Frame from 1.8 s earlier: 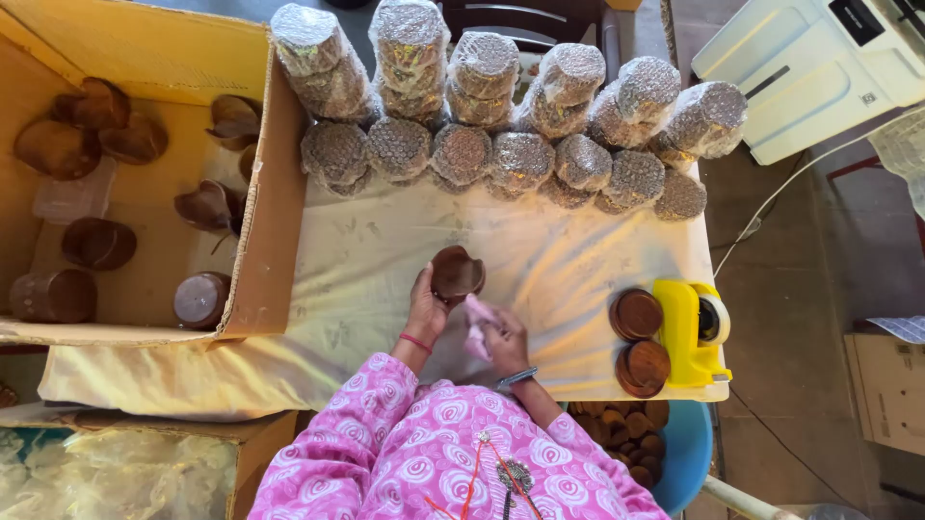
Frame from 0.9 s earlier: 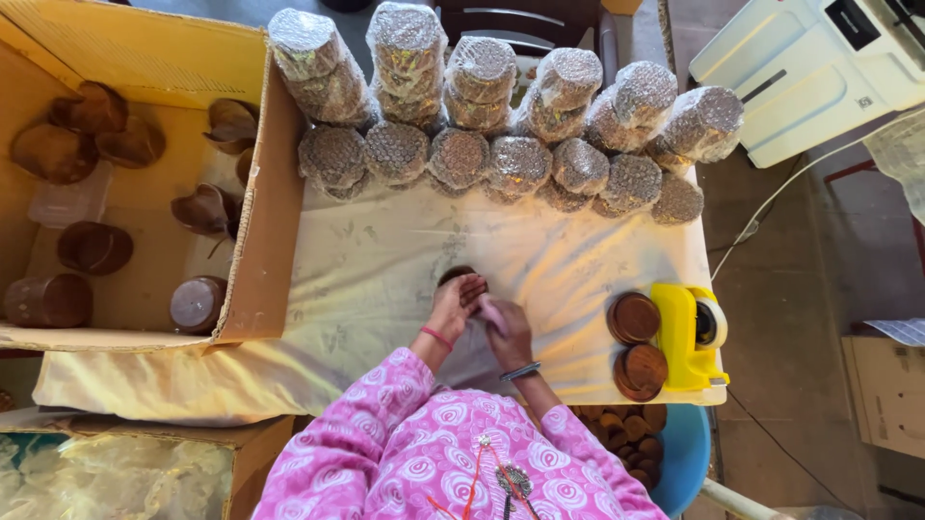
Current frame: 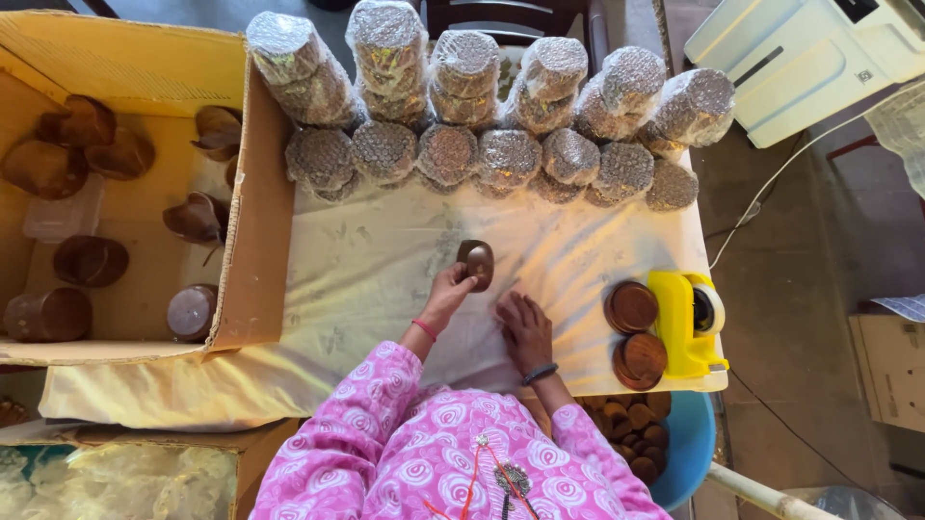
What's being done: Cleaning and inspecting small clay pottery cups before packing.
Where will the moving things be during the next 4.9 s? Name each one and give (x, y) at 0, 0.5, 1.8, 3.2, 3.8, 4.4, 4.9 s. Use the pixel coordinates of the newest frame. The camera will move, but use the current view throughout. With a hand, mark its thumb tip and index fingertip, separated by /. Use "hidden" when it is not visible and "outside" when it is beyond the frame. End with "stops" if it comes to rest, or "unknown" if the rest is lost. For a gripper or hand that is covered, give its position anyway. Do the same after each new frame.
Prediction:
small brown cup: (476, 266) (470, 267) (464, 283) (472, 298) (469, 288) (486, 285) (482, 290)
pink cleaning cloth: (507, 313) (490, 282) (477, 287) (500, 332) (484, 283) (511, 293) (481, 278)
left hand: (475, 277)/(480, 272) (478, 288)/(479, 278) (467, 316)/(466, 319) (475, 304)/(479, 289) (481, 312)/(482, 300) (496, 315)/(493, 297) (481, 311)/(478, 309)
right hand: (504, 327)/(501, 302) (490, 304)/(488, 283) (475, 306)/(472, 285) (492, 322)/(490, 308) (483, 296)/(482, 276) (513, 275)/(507, 270) (480, 293)/(473, 276)

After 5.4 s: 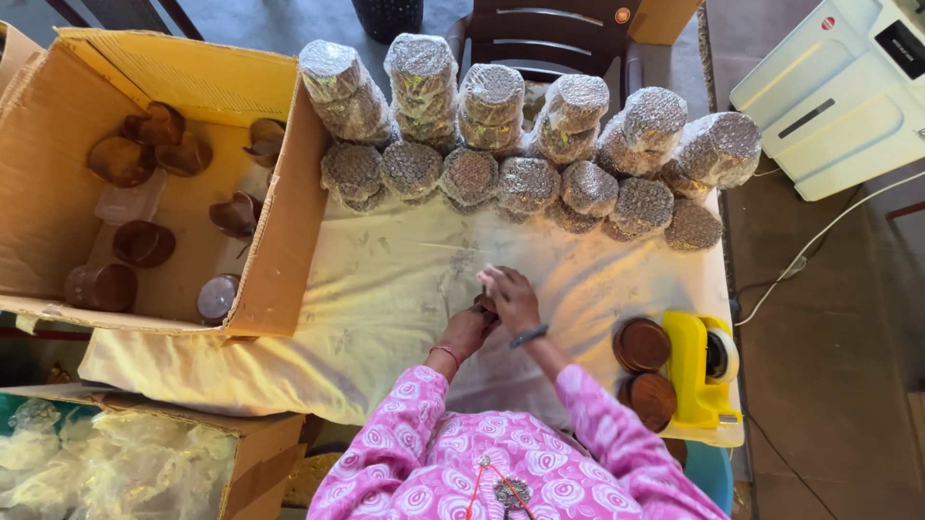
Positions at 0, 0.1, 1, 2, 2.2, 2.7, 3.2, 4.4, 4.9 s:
small brown cup: (486, 305) (487, 303) (497, 283) (490, 312) (490, 296) (503, 310) (498, 304) (502, 310) (499, 295)
pink cleaning cloth: (488, 279) (490, 289) (513, 325) (496, 283) (497, 294) (525, 310) (505, 290) (521, 310) (515, 301)
left hand: (497, 322)/(496, 318) (489, 325)/(487, 325) (491, 301)/(493, 293) (502, 325)/(494, 321) (496, 324)/(492, 322) (518, 343)/(511, 329) (506, 327)/(504, 317) (501, 333)/(508, 310) (511, 320)/(511, 309)
right hand: (489, 283)/(482, 277) (485, 308)/(481, 290) (514, 315)/(516, 301) (496, 302)/(484, 286) (496, 315)/(486, 295) (521, 304)/(520, 291) (504, 300)/(496, 281) (522, 301)/(520, 287) (511, 314)/(513, 293)

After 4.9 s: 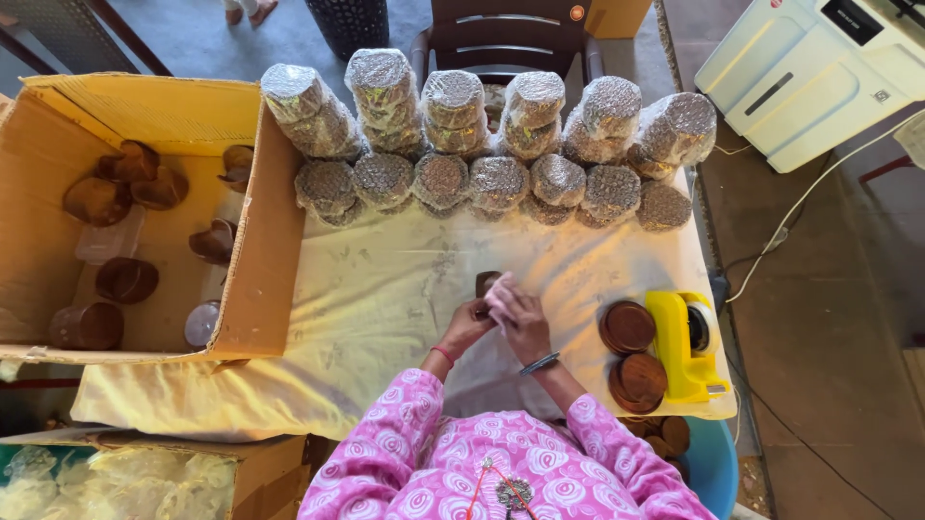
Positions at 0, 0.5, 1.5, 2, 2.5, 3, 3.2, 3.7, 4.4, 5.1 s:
small brown cup: (487, 293) (493, 302) (492, 304) (489, 312) (492, 302) (491, 305) (494, 316) (498, 293) (501, 302) (500, 309)
pink cleaning cloth: (500, 296) (489, 269) (500, 302) (495, 290) (475, 273) (504, 287) (506, 292) (511, 293) (503, 265) (527, 288)
left hand: (501, 317)/(500, 307) (502, 329)/(501, 321) (506, 334)/(498, 328) (504, 334)/(499, 334) (501, 336)/(500, 328) (503, 332)/(500, 327) (507, 355)/(507, 332) (505, 308)/(513, 306) (500, 325)/(503, 316) (479, 328)/(492, 328)
right hand: (498, 309)/(497, 288) (493, 269)/(491, 263) (501, 306)/(501, 291) (492, 294)/(497, 275) (473, 279)/(485, 282) (498, 295)/(497, 275) (501, 293)/(498, 287) (507, 305)/(516, 279) (497, 268)/(503, 270) (530, 276)/(532, 264)

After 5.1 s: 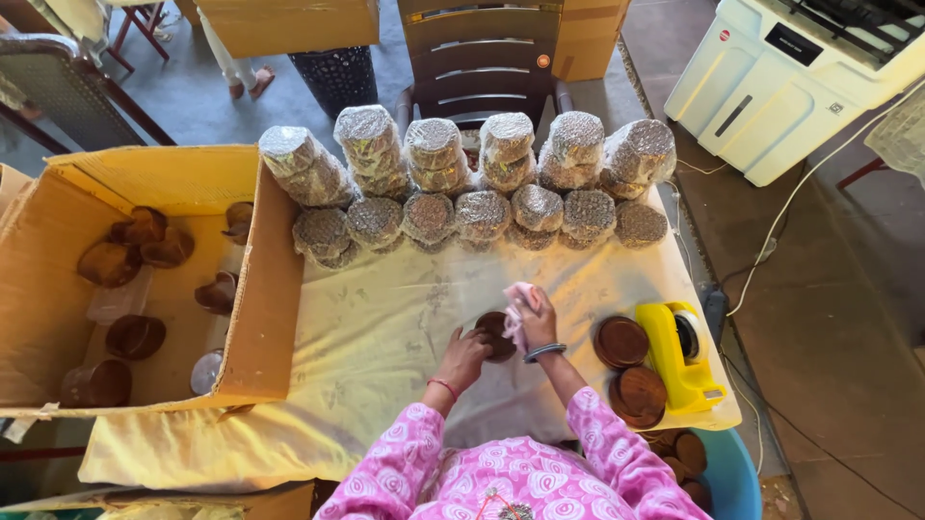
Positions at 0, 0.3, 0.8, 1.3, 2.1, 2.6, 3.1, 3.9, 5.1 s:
small brown cup: (494, 335) (491, 341) (485, 351) (468, 351) (477, 343) (473, 342) (474, 341) (470, 354) (476, 327)
pink cleaning cloth: (517, 312) (481, 337) (492, 327) (480, 351) (486, 322) (482, 334) (480, 322) (478, 335) (480, 340)
left hand: (476, 356)/(488, 354) (465, 371)/(465, 363) (468, 351)/(461, 332) (455, 329)/(481, 332) (459, 328)/(463, 309) (454, 322)/(479, 313) (456, 320)/(471, 306) (451, 327)/(483, 327) (457, 311)/(475, 298)
right hand: (518, 300)/(520, 288) (485, 368)/(484, 332) (476, 334)/(484, 331) (471, 362)/(476, 352) (485, 342)/(484, 328) (483, 341)/(480, 331) (486, 339)/(480, 325) (479, 365)/(475, 324) (477, 338)/(478, 311)

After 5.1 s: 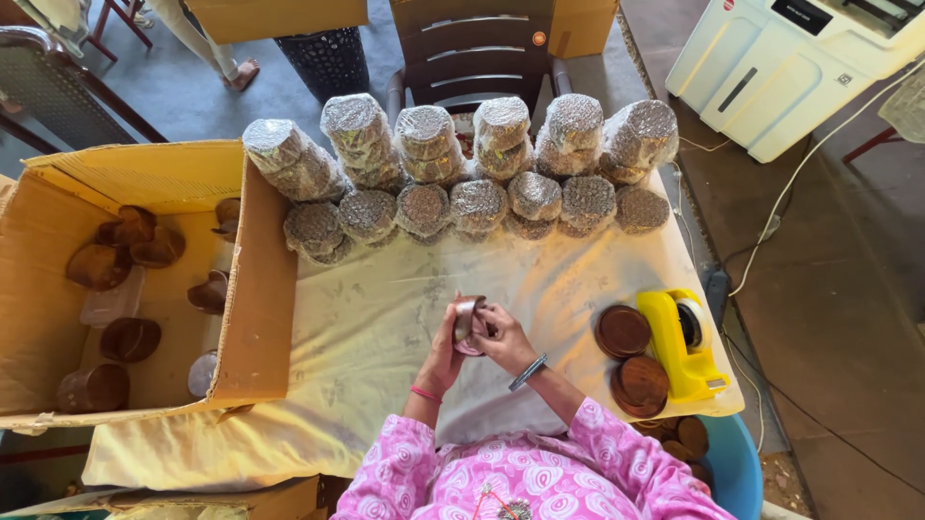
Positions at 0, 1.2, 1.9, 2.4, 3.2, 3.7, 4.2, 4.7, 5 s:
small brown cup: (468, 324) (467, 334) (469, 334) (465, 337) (481, 345) (479, 350) (474, 347) (468, 345) (473, 339)
pink cleaning cloth: (473, 337) (476, 347) (474, 316) (480, 341) (489, 319) (492, 317) (480, 332) (474, 358) (490, 341)
left hand: (449, 308)/(468, 293) (449, 315)/(475, 309) (448, 313)/(458, 296) (450, 316)/(479, 317) (483, 335)/(471, 310) (466, 325)/(487, 321) (459, 323)/(470, 312) (455, 318)/(477, 320) (463, 325)/(465, 305)
right hand: (470, 334)/(470, 307) (475, 343)/(468, 327) (478, 333)/(469, 319) (480, 342)/(471, 331) (487, 330)/(486, 313) (496, 329)/(493, 309) (479, 341)/(476, 323) (463, 367)/(460, 350) (478, 329)/(470, 323)

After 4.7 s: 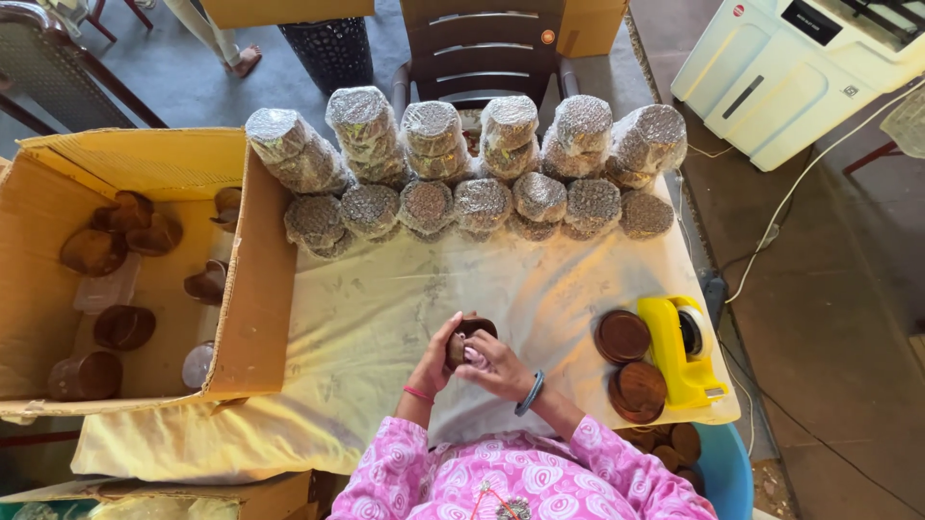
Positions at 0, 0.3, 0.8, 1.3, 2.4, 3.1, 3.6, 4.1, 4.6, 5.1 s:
pink cleaning cloth: (476, 355) (492, 339) (487, 338) (487, 344) (489, 354) (481, 322) (506, 353) (503, 335) (489, 338) (502, 341)
left hand: (457, 314)/(479, 317) (466, 322)/(467, 302) (466, 319)/(470, 299) (469, 319)/(487, 312) (463, 321)/(473, 305) (463, 333)/(476, 329) (468, 332)/(473, 308) (464, 332)/(474, 316) (467, 329)/(482, 322) (454, 326)/(457, 310)
right hand: (464, 364)/(462, 347) (480, 326)/(472, 321) (480, 326)/(474, 322) (480, 329)/(474, 321) (473, 347)/(472, 340) (487, 337)/(475, 316) (493, 340)/(495, 326) (495, 338)/(496, 325) (487, 351)/(477, 333) (494, 346)/(492, 334)

